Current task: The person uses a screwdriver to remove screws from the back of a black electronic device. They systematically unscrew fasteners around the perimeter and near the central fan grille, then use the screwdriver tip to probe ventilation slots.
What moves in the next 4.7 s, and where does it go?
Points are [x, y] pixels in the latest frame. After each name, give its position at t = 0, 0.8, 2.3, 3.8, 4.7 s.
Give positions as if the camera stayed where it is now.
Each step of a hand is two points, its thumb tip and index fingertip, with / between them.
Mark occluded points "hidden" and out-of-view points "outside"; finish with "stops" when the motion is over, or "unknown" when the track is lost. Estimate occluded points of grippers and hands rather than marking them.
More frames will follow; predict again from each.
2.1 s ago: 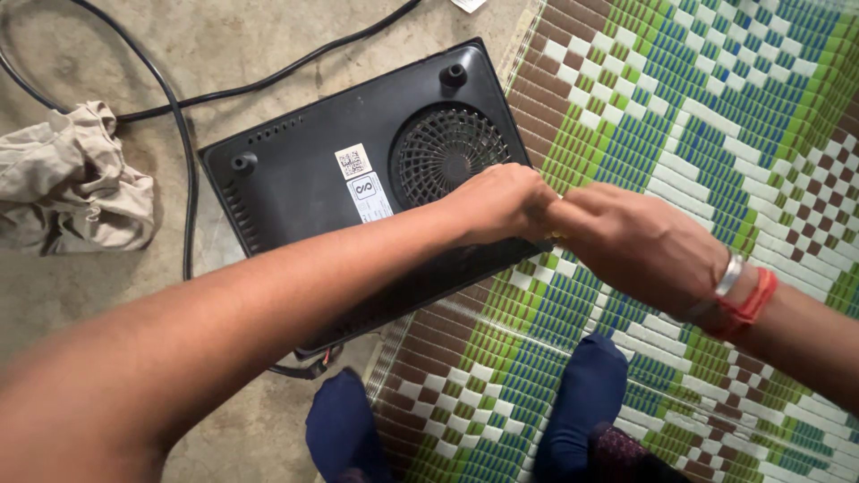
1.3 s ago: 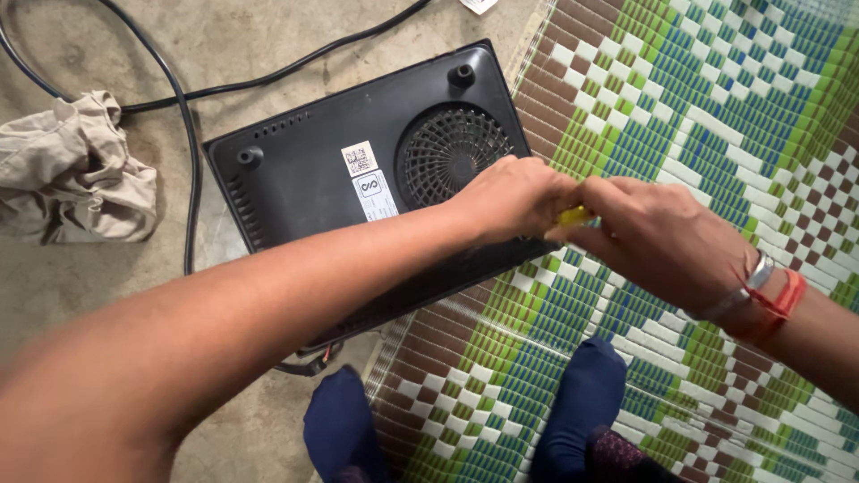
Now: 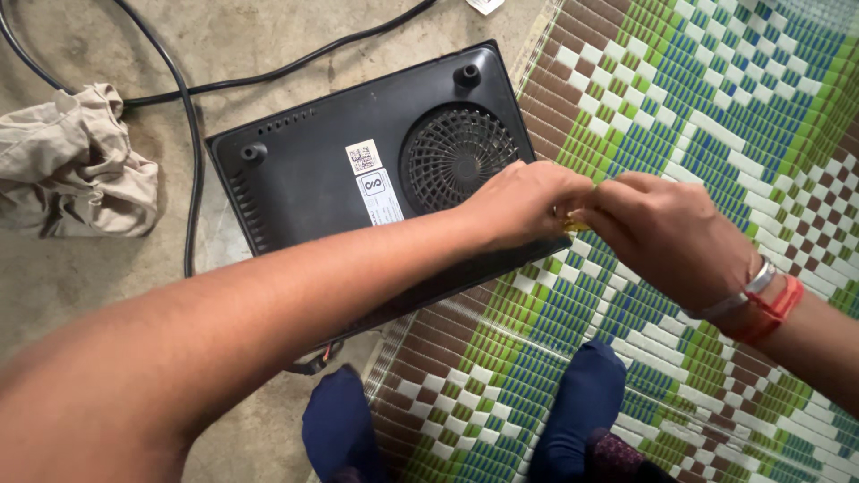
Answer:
left hand: [580, 224]/[575, 205] [550, 245]/[574, 214] [561, 243]/[559, 220] [557, 231]/[571, 213] [574, 242]/[578, 215]
right hand: [578, 211]/[589, 213] [579, 218]/[572, 221] [564, 235]/[575, 223] [579, 222]/[560, 217] [579, 232]/[587, 223]

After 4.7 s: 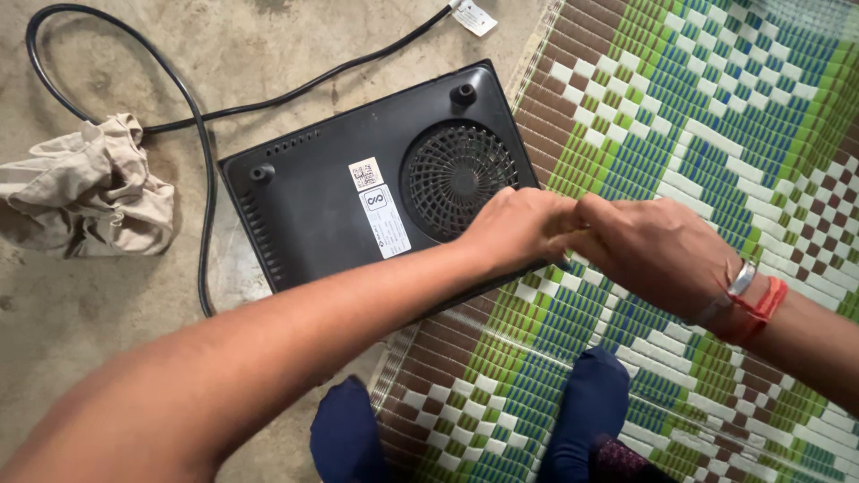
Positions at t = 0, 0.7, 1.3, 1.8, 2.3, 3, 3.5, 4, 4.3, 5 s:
yellow screwdriver: [577, 228] [584, 217] [572, 237] [565, 238] [559, 240] [552, 238] [564, 238] [566, 232] [571, 227] [572, 223]
left hand: [570, 249]/[574, 222] [563, 234]/[556, 220] [463, 248]/[493, 183] [445, 275]/[477, 198] [445, 275]/[477, 199] [448, 274]/[479, 199] [561, 245]/[557, 230] [560, 247]/[568, 223] [569, 245]/[564, 229] [559, 239]/[562, 218]
right hand: [575, 239]/[582, 230] [575, 232]/[588, 223] [585, 243]/[588, 237] [580, 250]/[577, 240] [574, 249]/[567, 243] [569, 240]/[555, 244] [560, 245]/[556, 229] [569, 229]/[555, 218] [577, 229]/[591, 228] [577, 230]/[590, 218]

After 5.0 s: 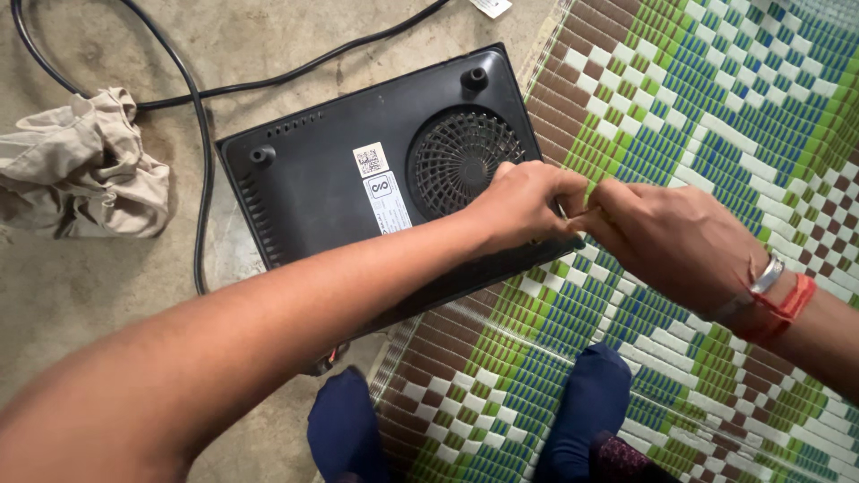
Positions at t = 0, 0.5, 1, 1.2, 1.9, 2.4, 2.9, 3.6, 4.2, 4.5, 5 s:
left hand: [571, 236]/[574, 214] [568, 241]/[580, 215] [573, 241]/[577, 216] [577, 246]/[587, 207] [577, 247]/[580, 224] [581, 236]/[587, 210] [581, 239]/[596, 200] [577, 236]/[593, 210] [577, 234]/[592, 210] [580, 237]/[580, 213] [574, 240]/[581, 218]
right hand: [591, 228]/[604, 215] [585, 239]/[590, 220] [579, 228]/[578, 215] [582, 219]/[583, 214] [585, 230]/[578, 217] [589, 223]/[591, 216] [596, 239]/[581, 217] [606, 238]/[579, 208] [607, 227]/[563, 194] [593, 235]/[605, 219] [582, 241]/[592, 216]

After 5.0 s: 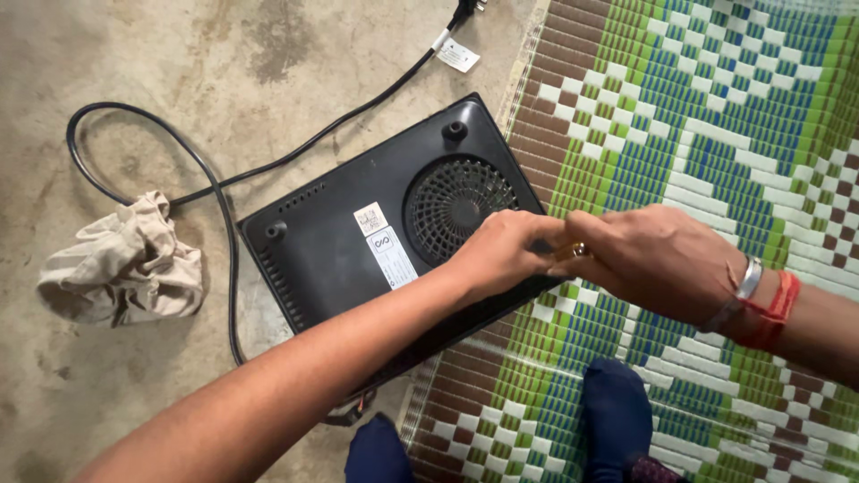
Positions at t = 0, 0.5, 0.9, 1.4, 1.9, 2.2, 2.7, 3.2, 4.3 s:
yellow screwdriver: [574, 250] [562, 271] [567, 250] [570, 249] [582, 256] [583, 262] [575, 256] stops
right hand: [573, 269]/[581, 242] [575, 286]/[559, 252] [589, 260]/[571, 252] [582, 264]/[589, 245] [586, 263]/[585, 245] [592, 267]/[561, 245] [586, 256]/[551, 241] [579, 278]/[562, 259] [580, 269]/[589, 255]

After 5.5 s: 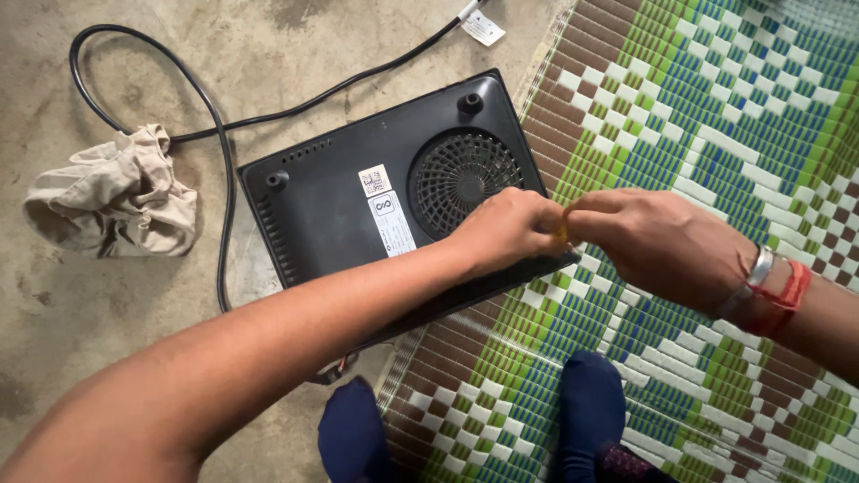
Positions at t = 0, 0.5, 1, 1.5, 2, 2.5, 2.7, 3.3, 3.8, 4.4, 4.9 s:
yellow screwdriver: [562, 231] [566, 240] [572, 244] [548, 251] [581, 236] [641, 180] [627, 181] [543, 220] [470, 207] [473, 190] [488, 173]
left hand: [566, 249]/[568, 234] [561, 250]/[566, 232] [567, 250]/[567, 227] [517, 264]/[532, 212] [417, 290]/[421, 231] [419, 294]/[423, 234] [418, 294]/[423, 234] [410, 290]/[388, 209] [413, 285]/[379, 201] stops
right hand: [568, 233]/[552, 228] [574, 242]/[555, 230] [561, 240]/[541, 226] [564, 253]/[557, 249] [566, 243]/[576, 232] [634, 180]/[653, 167] [623, 184]/[640, 170] [542, 232]/[559, 223] [475, 218]/[469, 207] [470, 194]/[474, 190] [491, 181]/[492, 180]

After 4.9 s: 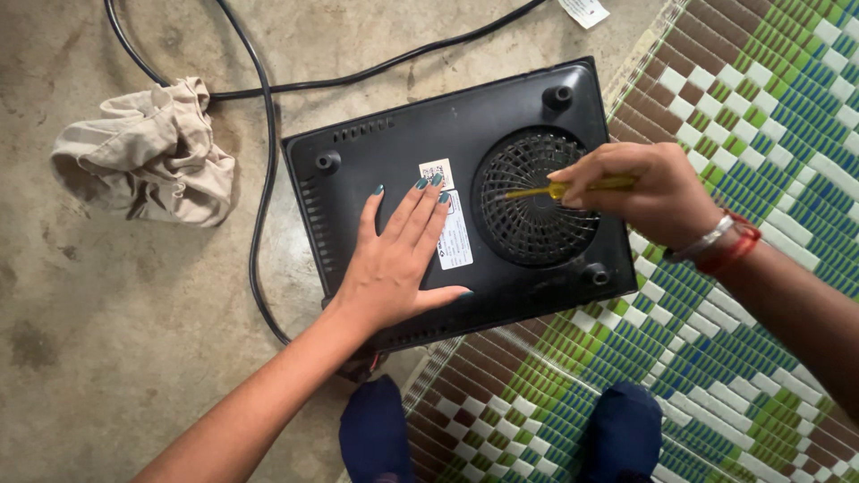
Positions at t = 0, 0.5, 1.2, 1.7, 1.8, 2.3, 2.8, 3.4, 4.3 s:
yellow screwdriver: [569, 189] [563, 194] [562, 195] [575, 222] [565, 230] [540, 245] [405, 249] [324, 267] [284, 245]
left hand: [463, 291]/[437, 201] [462, 290]/[437, 201] [462, 291]/[436, 202] [480, 244]/[488, 222] [477, 238]/[486, 230] [313, 244]/[317, 235] [319, 261]/[338, 252] [325, 269]/[328, 247] [308, 249]/[314, 234]
right hand: [571, 199]/[572, 199] [565, 204]/[565, 203] [564, 202]/[565, 202] [602, 233]/[613, 234] [600, 242]/[608, 242] [551, 256]/[552, 226] [408, 257]/[419, 251] [443, 162]/[451, 147] [445, 157]/[462, 147]

